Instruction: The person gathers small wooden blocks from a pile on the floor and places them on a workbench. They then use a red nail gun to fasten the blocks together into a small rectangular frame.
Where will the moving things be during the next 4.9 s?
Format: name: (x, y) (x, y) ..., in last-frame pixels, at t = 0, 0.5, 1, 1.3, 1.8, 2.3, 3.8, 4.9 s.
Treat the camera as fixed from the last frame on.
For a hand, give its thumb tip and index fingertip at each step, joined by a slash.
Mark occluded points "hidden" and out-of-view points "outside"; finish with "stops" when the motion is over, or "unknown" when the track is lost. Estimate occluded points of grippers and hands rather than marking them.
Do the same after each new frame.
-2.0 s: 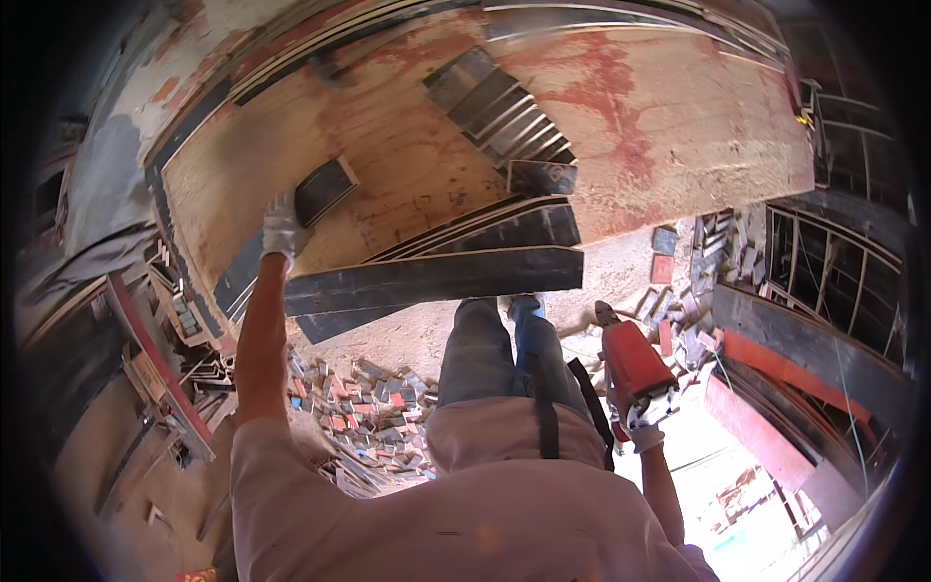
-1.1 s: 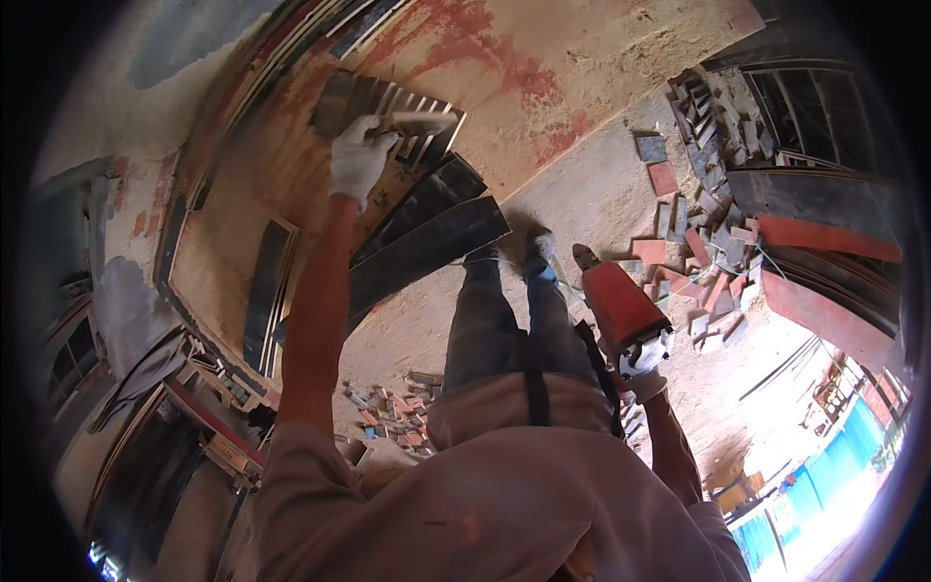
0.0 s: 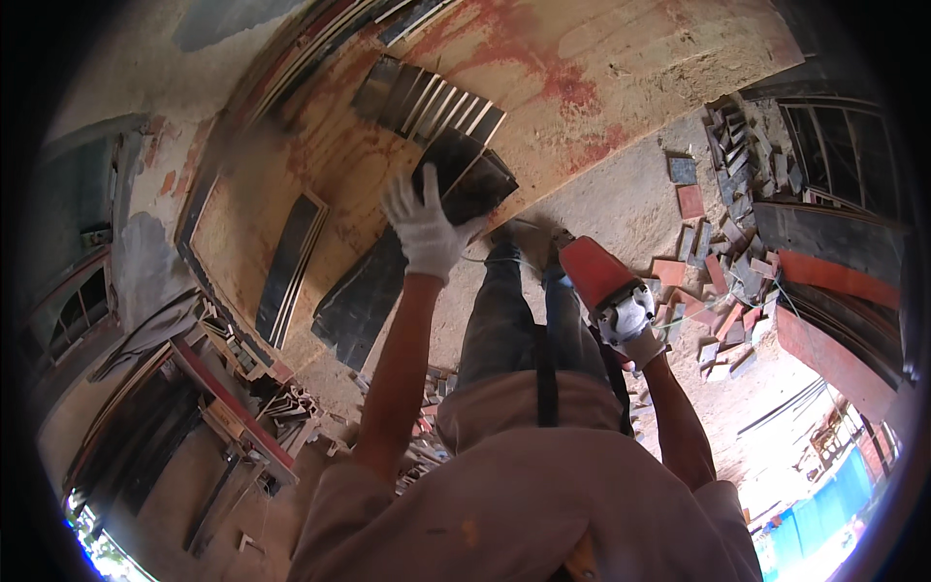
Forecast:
red nail gun: (599, 279) (617, 288) (603, 294) (599, 295) (590, 286) (569, 264) (534, 247) (613, 250)
left hand: (482, 214)/(433, 164) (489, 224)/(461, 172) (492, 221)/(469, 173) (488, 219)/(466, 175) (488, 218)/(468, 173) (489, 218)/(469, 174) (475, 233)/(448, 194) (476, 233)/(444, 189)
right hand: (592, 325)/(590, 300) (603, 338)/(604, 314) (595, 345)/(593, 317) (593, 345)/(591, 324) (588, 352)/(586, 322) (574, 308)/(568, 293) (540, 295)/(537, 268) (620, 298)/(613, 283)

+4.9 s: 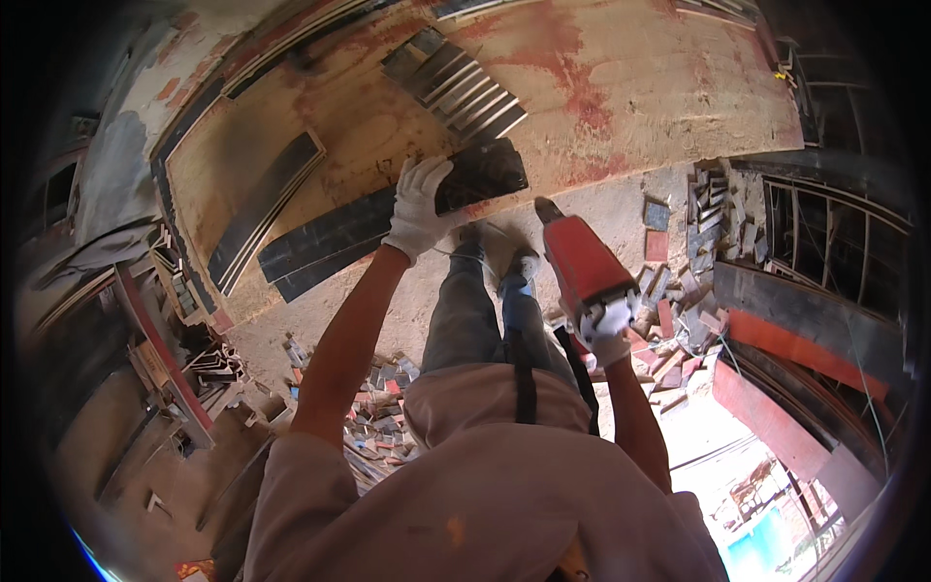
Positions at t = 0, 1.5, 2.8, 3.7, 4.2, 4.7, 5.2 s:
red nail gun: (586, 266) (586, 372) (595, 348) (586, 313) (565, 283) (539, 250) (534, 231)
small dark wooden block: (433, 73) (436, 70) (469, 173) (486, 170) stops
long black plywood strip: (381, 221) (254, 196) stops
left hand: (468, 215)/(452, 164) (449, 100)/(412, 80) (466, 196)/(449, 149) (478, 201)/(461, 147) stops
right hand: (583, 312)/(579, 297) (555, 395)/(563, 383) (570, 385)/(570, 372) (565, 365)/(567, 344) (552, 335)/(557, 309) (551, 275)/(537, 266) (574, 245)/(544, 232)

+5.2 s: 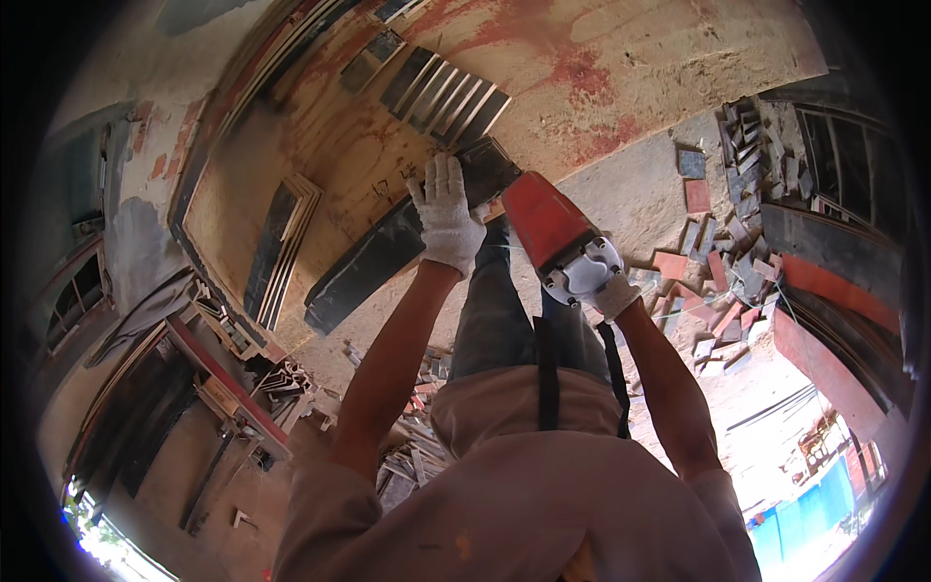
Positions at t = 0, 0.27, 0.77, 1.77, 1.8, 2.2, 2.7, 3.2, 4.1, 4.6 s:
red nail gun: (550, 224) (559, 225) (562, 241) (611, 253) (616, 254) (639, 273) (624, 308) (616, 341) (621, 321) (613, 302)
small dark wooden block: (486, 169) (486, 169) (479, 174) (471, 178) (468, 184) (291, 204) hidden hidden hidden hidden
small dark wooden block: (372, 60) (372, 60) (372, 60) (372, 60) (372, 60) (372, 60) (372, 60) (379, 71) (483, 176) (482, 174)
long black plywood strip: (393, 243) (391, 245) (392, 248) (385, 252) (381, 256) (262, 267) (266, 246) stops
long black plywood strip: hidden hidden hidden hidden hidden (436, 233) (436, 233) (436, 233) (388, 238) (380, 237)
left hand: (483, 208)/(451, 156) (485, 206)/(452, 157) (476, 215)/(433, 167) (457, 231)/(421, 184) (453, 233)/(419, 185) (290, 245)/(259, 214) (334, 155)/(293, 123) (405, 81)/(405, 77) (489, 204)/(458, 161) (481, 201)/(458, 161)
right hand: (595, 233)/(562, 222) (593, 247)/(571, 230) (574, 281)/(568, 248) (600, 307)/(598, 296) (608, 311)/(607, 299) (627, 327)/(630, 314) (605, 352)/(609, 339) (591, 376)/(596, 362) (605, 359)/(609, 341) (594, 354)/(606, 329)

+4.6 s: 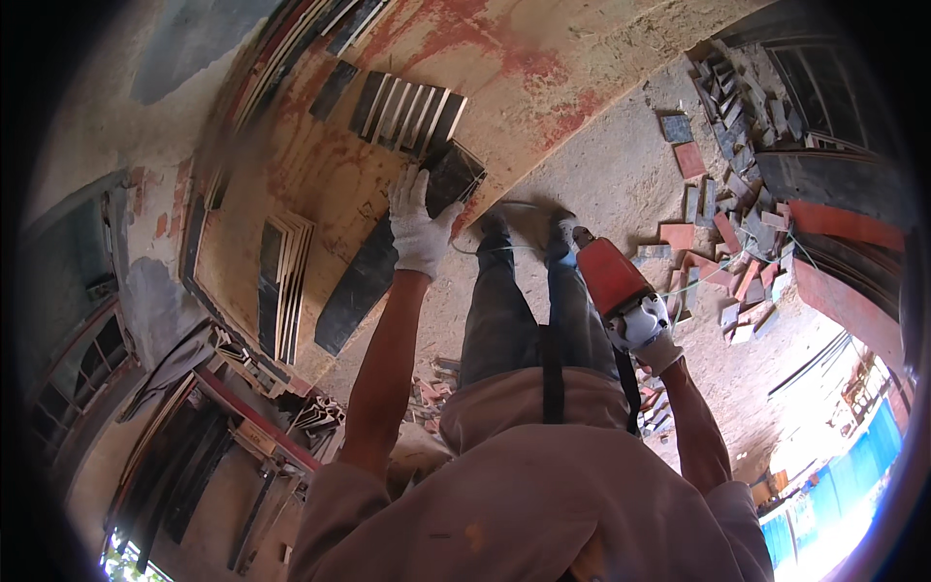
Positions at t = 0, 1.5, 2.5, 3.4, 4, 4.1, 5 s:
red nail gun: (614, 279) (552, 208) (532, 224) (629, 269) (625, 337) (620, 333) (587, 272)
small dark wooden block: (451, 178) (453, 173) (441, 183) (280, 249) hidden hidden hidden
small dark wooden block: (333, 89) (333, 89) (333, 89) (333, 89) (346, 92) (348, 105) (452, 180)
long black plywood strip: (378, 259) (389, 266) (386, 265) (266, 297) (262, 287) stops
long black plywood strip: hidden hidden hidden (440, 243) (440, 243) (440, 243) (383, 264)
left hand: (458, 204)/(426, 170) (465, 204)/(431, 170) (451, 224)/(405, 189) (291, 276)/(256, 253) (359, 111)/(331, 101) (365, 124)/(333, 113) (457, 209)/(425, 173)
right hand: (604, 336)/(612, 309) (571, 250)/(562, 227) (566, 278)/(554, 254) (624, 327)/(625, 292) (605, 377)/(618, 339) (603, 379)/(617, 341) (600, 321)/(606, 292)

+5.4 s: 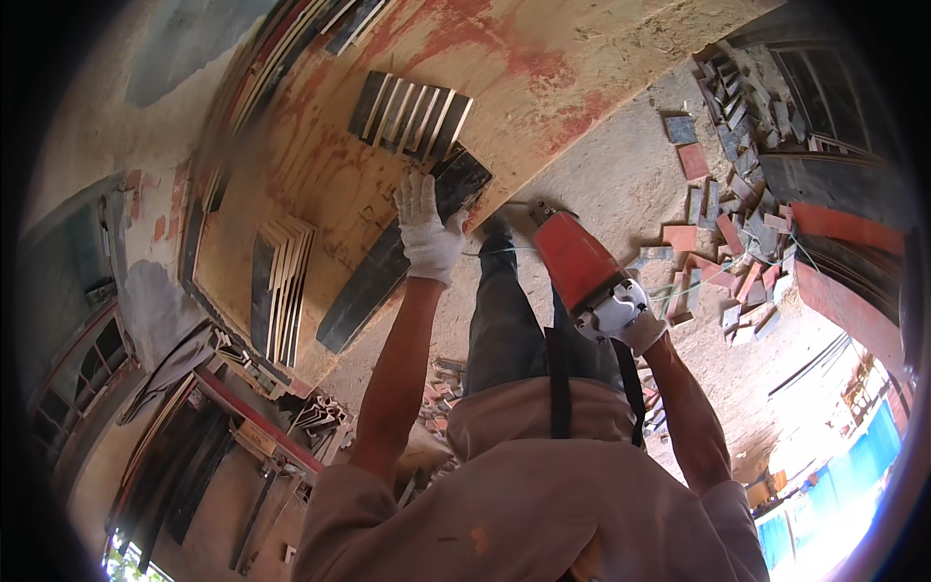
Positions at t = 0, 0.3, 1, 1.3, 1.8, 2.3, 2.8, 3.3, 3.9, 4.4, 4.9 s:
red nail gun: (579, 263) (563, 247) (552, 217) (545, 233) (530, 234) (614, 226) (641, 248) (624, 286) (633, 309) (611, 275) (585, 254)
small dark wooden block: (460, 180) (459, 181) (465, 178) (458, 180) (454, 184) (432, 204) (279, 256) (257, 269) stops
small dark wooden block: (367, 103) (367, 103) (367, 103) (367, 103) (367, 103) (367, 103) (367, 103) (367, 103) (433, 163) (462, 179) (462, 177)
long black plywood strip: (384, 265) (386, 266) (398, 262) (398, 260) (400, 258) (385, 268) (268, 297) (254, 297) stops
long black plywood strip: hidden hidden hidden hidden hidden hidden (413, 253) (413, 253) (413, 253) (396, 264) (395, 262)
left hand: (460, 212)/(427, 174) (462, 212)/(426, 174) (469, 208)/(432, 170) (468, 211)/(422, 175) (455, 228)/(421, 198) (429, 259)/(386, 221) (282, 293)/(254, 269) (386, 196)/(360, 175) (436, 197)/(404, 158) (474, 204)/(431, 170) (469, 207)/(430, 174)
right hand: (591, 316)/(588, 276) (576, 288)/(576, 248) (579, 234)/(561, 220) (577, 267)/(555, 250) (556, 250)/(539, 239) (630, 277)/(629, 255) (646, 302)/(648, 279) (618, 340)/(621, 316) (618, 360)/(620, 335) (603, 323)/(599, 295) (591, 312)/(586, 286)

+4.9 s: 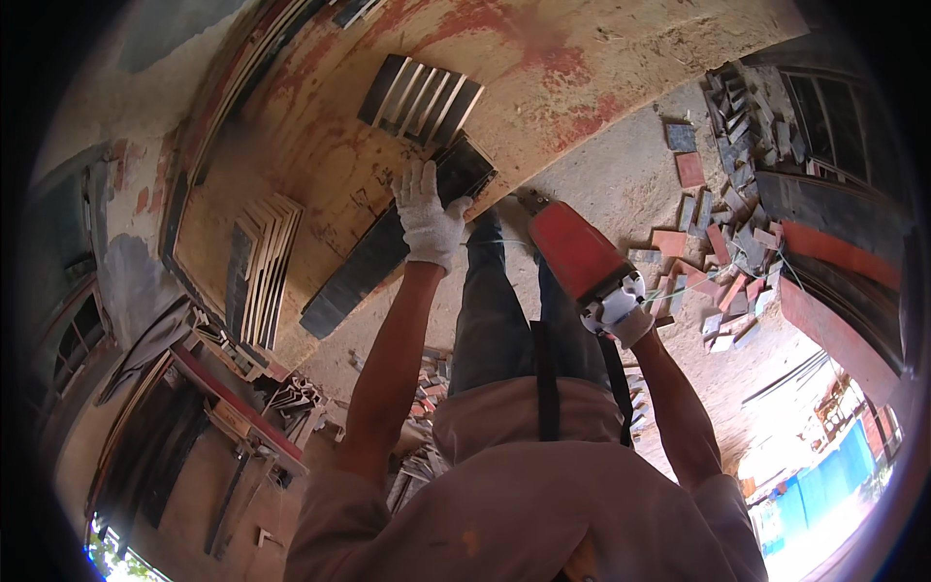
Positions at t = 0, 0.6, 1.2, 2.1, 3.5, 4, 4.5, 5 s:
red nail gun: (579, 255) (536, 219) (543, 224) (506, 244) (639, 238) (616, 267) (624, 301) (605, 281)
small dark wooden block: (461, 167) (461, 167) (459, 168) (454, 176) (329, 228) (321, 230) stops
small dark wooden block: (381, 89) (381, 89) (381, 89) (381, 89) (381, 89) (381, 89) (402, 106) (461, 174)
long black plywood strip: (383, 250) (385, 250) (389, 249) (388, 249) (303, 284) stops
left hand: (464, 199)/(428, 162) (465, 199)/(432, 165) (469, 199)/(430, 160) (451, 217)/(416, 179) (332, 264)/(302, 236) (348, 216)/(330, 202) (418, 134)/(382, 111) (468, 202)/(431, 161)
right hand: (582, 313)/(578, 286) (574, 234)/(548, 218) (575, 266)/(555, 233) (541, 256)/(511, 242) (654, 292)/(654, 271) (629, 312)/(630, 289) (614, 339)/(617, 316) (592, 332)/(588, 306)

